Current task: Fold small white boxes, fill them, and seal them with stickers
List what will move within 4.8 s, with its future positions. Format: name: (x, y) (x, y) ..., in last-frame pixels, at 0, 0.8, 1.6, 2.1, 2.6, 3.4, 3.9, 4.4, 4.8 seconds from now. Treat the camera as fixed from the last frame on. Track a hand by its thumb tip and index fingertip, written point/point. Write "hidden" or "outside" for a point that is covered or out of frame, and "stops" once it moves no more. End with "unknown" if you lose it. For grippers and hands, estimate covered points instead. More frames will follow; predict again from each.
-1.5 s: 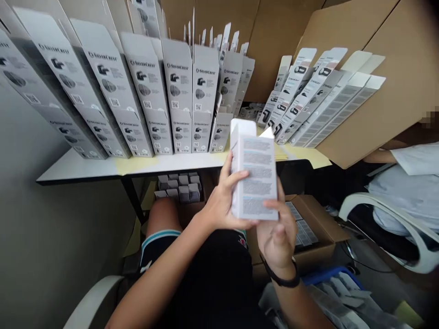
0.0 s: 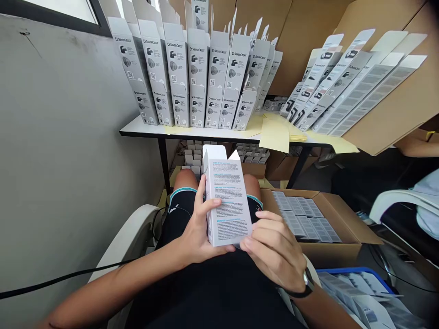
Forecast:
small white printed box: (228, 200) (227, 200) (236, 204) (238, 208) (237, 213) (228, 229) (225, 234) stops
left hand: (236, 255)/(222, 201) (236, 254)/(222, 200) (237, 251)/(227, 200) (238, 256)/(229, 206) (233, 272)/(227, 220) (230, 233)/(226, 198) (229, 236)/(229, 209) (232, 237)/(234, 218) (233, 237)/(236, 219)
right hand: (251, 241)/(245, 244) (245, 243)/(241, 245) (250, 243)/(247, 239) (244, 254)/(246, 247) (239, 259)/(243, 249) (232, 228)/(236, 203) (234, 230)/(229, 209) (247, 227)/(244, 203) (254, 182)/(226, 194)

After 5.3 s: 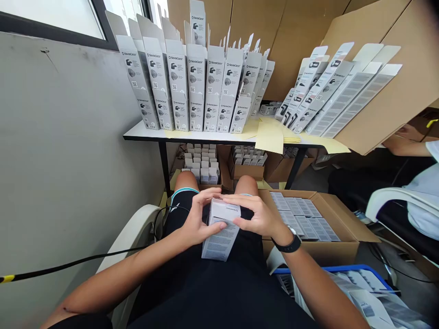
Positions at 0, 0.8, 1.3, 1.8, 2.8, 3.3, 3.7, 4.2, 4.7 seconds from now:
small white printed box: (221, 230) (221, 236) (219, 234) (218, 233) (277, 184) (306, 199) hidden hidden hidden
left hand: (225, 227)/(218, 200) (219, 214)/(228, 206) (217, 212)/(229, 208) (219, 219)/(225, 209) (277, 180)/(269, 174) (254, 193)/(248, 182) (257, 197)/(248, 182) stops
right hand: (231, 219)/(221, 199) (232, 216)/(218, 202) (231, 219)/(220, 202) (228, 222)/(216, 202) (276, 196)/(287, 182) (302, 205)/(313, 204) unknown

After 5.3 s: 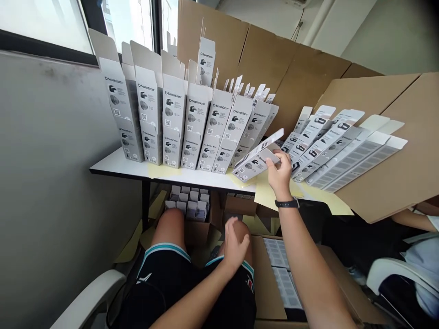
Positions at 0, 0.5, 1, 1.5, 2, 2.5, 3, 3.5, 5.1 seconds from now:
small white printed box: (257, 161) (269, 283) outside outside outside outside outside outside (224, 165)
left hand: (245, 245)/(238, 226) (276, 318)/(241, 251) outside outside outside outside outside outside (223, 182)/(209, 163)
right hand: (266, 158)/(268, 157) outside outside outside outside outside outside outside (279, 194)/(285, 186)

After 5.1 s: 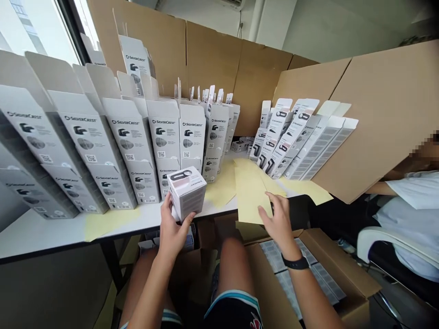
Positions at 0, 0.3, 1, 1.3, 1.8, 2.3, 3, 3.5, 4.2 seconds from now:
yellow sticker sheet: (252, 194) (251, 193) (229, 274) (230, 272) (223, 305) (224, 323) outside outside outside
left hand: (193, 213)/(170, 193) (189, 210)/(172, 191) (219, 251)/(220, 251) (219, 267)/(220, 262) (208, 268)/(207, 261) (207, 271)/(200, 253) (218, 288)/(217, 277) (215, 294)/(218, 299) (214, 296)/(216, 305)
right hand: (260, 208)/(264, 195) (263, 205)/(270, 198) (255, 303)/(246, 288) (244, 274)/(240, 284) (235, 279)/(238, 300) (232, 260)/(227, 270) (223, 290)/(241, 292) (221, 296)/(237, 297) (218, 297)/(236, 300)

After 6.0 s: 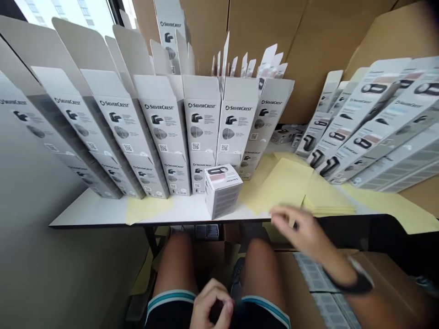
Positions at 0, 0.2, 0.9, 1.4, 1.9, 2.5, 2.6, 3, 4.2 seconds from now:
small white printed box: (222, 190) (222, 190) (219, 190) outside hidden hidden hidden hidden hidden
clear round sticker: hidden (236, 295) outside hidden hidden hidden hidden hidden hidden
right hand: (271, 216)/(266, 213) (243, 300)/(237, 295) outside unknown

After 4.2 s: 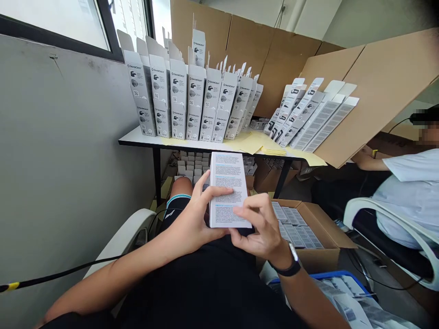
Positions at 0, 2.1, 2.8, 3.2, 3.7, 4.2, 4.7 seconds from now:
small white printed box: (229, 190) (295, 232) hidden hidden hidden hidden hidden
yellow sticker sheet: (251, 143) (251, 143) (251, 143) (249, 144) (238, 177) (236, 197) (234, 241)
left hand: (228, 227)/(231, 192) (226, 202)/(221, 205) unknown
right hand: (234, 222)/(234, 210) (291, 227)/(293, 232) (285, 172)/(288, 169) (254, 150)/(249, 150) (248, 181)/(240, 178) (273, 197)/(266, 186) (256, 224)/(241, 230)

